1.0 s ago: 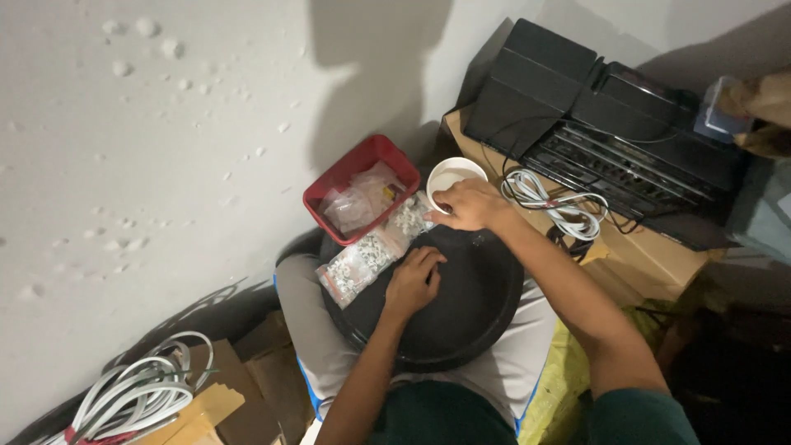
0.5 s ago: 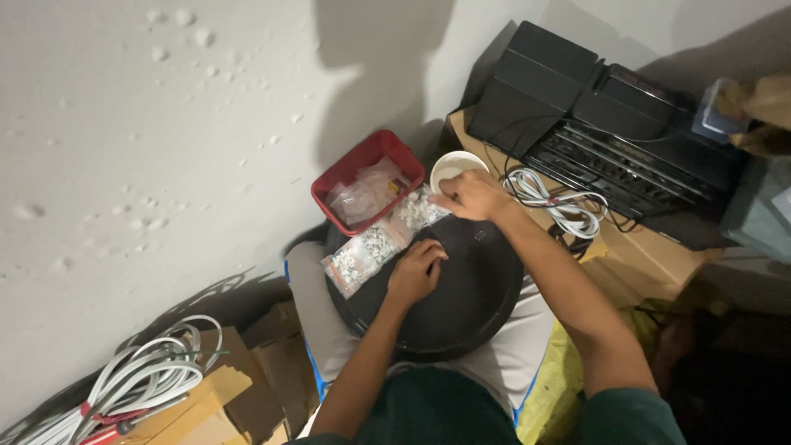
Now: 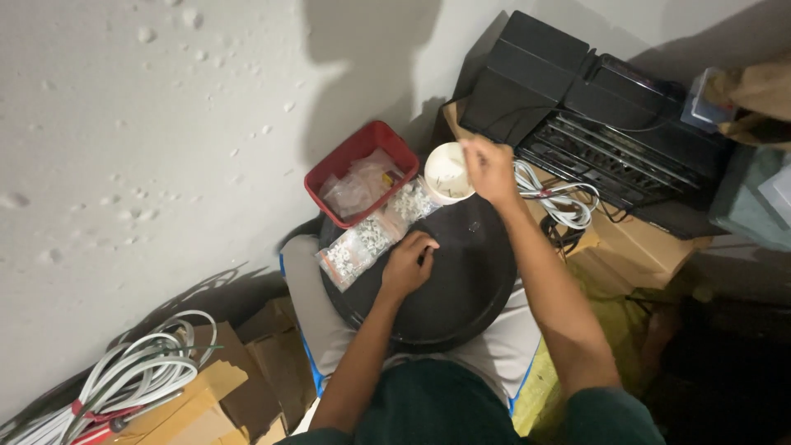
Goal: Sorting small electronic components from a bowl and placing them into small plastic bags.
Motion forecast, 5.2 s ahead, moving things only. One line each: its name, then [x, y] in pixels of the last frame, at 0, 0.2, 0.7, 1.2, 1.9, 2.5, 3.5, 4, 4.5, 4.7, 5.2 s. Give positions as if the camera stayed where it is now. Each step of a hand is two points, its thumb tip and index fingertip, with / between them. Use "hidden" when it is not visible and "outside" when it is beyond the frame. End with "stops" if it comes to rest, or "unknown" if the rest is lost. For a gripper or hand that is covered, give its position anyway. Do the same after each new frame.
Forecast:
right hand: [465, 143]/[471, 164] [488, 184]/[485, 208] [462, 216]/[453, 230] [474, 244]/[465, 235] [441, 181]/[441, 177] [429, 175]/[442, 195] [464, 143]/[465, 174] [492, 207]/[468, 224] [489, 219]/[466, 226] [492, 226]/[474, 231] [479, 256]/[476, 244]

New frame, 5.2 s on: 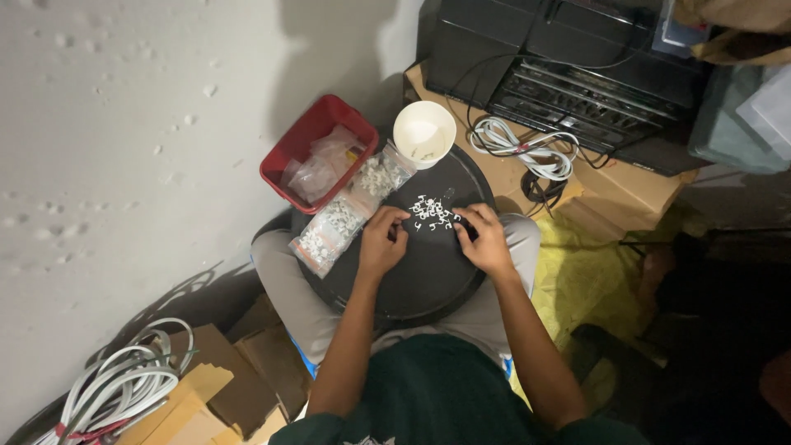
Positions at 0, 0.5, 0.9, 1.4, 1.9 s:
small white clip: [456, 218] [453, 228] [447, 244] [407, 248] [407, 248]
left hand: [398, 227]/[407, 218] [397, 225]/[407, 215] [389, 230]/[401, 217] stops
right hand: [457, 223]/[453, 211] [456, 228]/[457, 226] [450, 245]/[449, 243] [425, 236]/[421, 229] [416, 245]/[409, 237]

